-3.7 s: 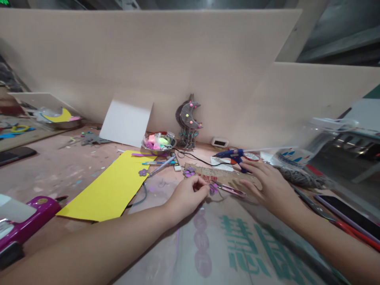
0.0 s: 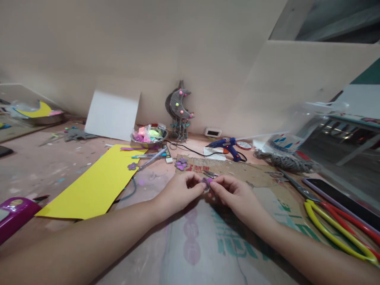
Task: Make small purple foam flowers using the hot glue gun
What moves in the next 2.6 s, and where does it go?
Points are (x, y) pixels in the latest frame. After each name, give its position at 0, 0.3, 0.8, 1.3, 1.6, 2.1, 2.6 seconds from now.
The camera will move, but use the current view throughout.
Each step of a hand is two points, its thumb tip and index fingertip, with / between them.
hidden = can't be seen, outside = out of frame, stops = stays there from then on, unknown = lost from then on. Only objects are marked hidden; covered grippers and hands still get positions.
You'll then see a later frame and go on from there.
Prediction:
right hand: (209, 182)/(210, 190) (211, 181)/(212, 189) (213, 181)/(213, 189) (212, 184)/(211, 191) (229, 169)/(225, 170) (241, 154)/(242, 150) (223, 150)/(228, 152)

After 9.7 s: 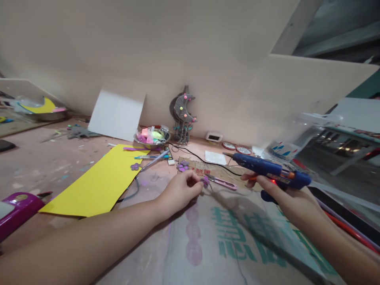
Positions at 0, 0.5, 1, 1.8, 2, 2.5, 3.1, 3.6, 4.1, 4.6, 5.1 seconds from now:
blue hot glue gun: (272, 171) (236, 149) (234, 150) (230, 153) stops
left hand: (204, 185)/(200, 187) (204, 185)/(200, 186) (204, 184)/(200, 187) (204, 183)/(200, 186) (205, 185)/(201, 188) (205, 182)/(201, 186) (206, 185)/(203, 188) (212, 192)/(208, 181) (208, 185)/(210, 184) (208, 189)/(211, 186) (207, 189)/(213, 191)
right hand: (255, 175)/(248, 179) (231, 153)/(234, 157) unknown

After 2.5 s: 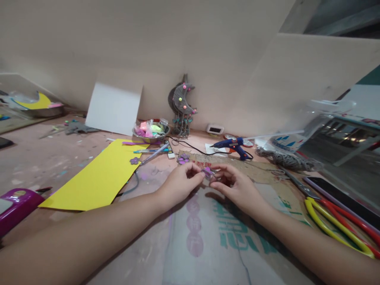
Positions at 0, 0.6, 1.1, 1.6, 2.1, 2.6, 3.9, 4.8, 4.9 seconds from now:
purple foam flower on gray yarn: (207, 171) (210, 174) (209, 175) (208, 177) (209, 178) (211, 178) (210, 179) stops
left hand: (206, 174)/(202, 178) (208, 177)/(204, 180) (213, 184)/(209, 174) (209, 178)/(211, 176) (209, 181)/(212, 178) (208, 181)/(215, 184) (208, 179)/(214, 185) (209, 177)/(209, 182) (209, 178)/(209, 182)
right hand: (212, 182)/(211, 171) (215, 177)/(214, 186) (212, 177)/(213, 188) (212, 181)/(209, 185) (214, 181)/(210, 186) (217, 178)/(215, 179) (213, 179)/(213, 183) (214, 180)/(212, 188) (213, 180)/(211, 188)

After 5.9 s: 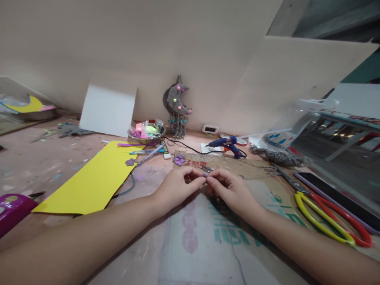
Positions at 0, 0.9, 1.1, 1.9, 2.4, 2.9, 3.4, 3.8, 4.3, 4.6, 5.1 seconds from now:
pink utility knife: (207, 169) (207, 169) (207, 169) (207, 169) (207, 169) (207, 169) (207, 169) (218, 173) (230, 155) (222, 175) (218, 183)
left hand: (206, 179)/(206, 180) (205, 181)/(206, 186) (203, 178)/(205, 180) (199, 172)/(202, 174) (200, 169)/(201, 170) (197, 167)/(198, 170) (204, 176)/(204, 179) (205, 179)/(204, 183) (204, 182)/(204, 185) stops
right hand: (207, 178)/(207, 183) (211, 175)/(207, 175) (208, 178)/(206, 180) (209, 178)/(207, 182) (208, 179)/(207, 184) (211, 175)/(209, 180) (214, 173)/(210, 174) (223, 166)/(218, 164) (233, 161)/(225, 156) (227, 181)/(217, 176) (222, 186)/(213, 179)

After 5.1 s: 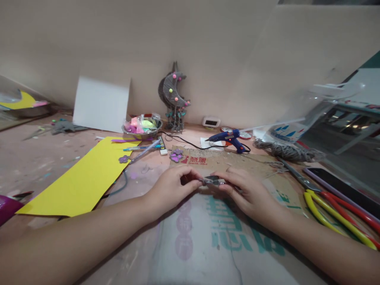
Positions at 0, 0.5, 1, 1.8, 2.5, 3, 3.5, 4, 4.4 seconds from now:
pink utility knife: (217, 181) (217, 182) (217, 182) (216, 182) (213, 166) (209, 163) stops
right hand: (222, 185)/(211, 177) (222, 185)/(211, 177) (222, 186)/(212, 178) (222, 186)/(212, 178) (224, 172)/(216, 161) (210, 181)/(207, 186) stops

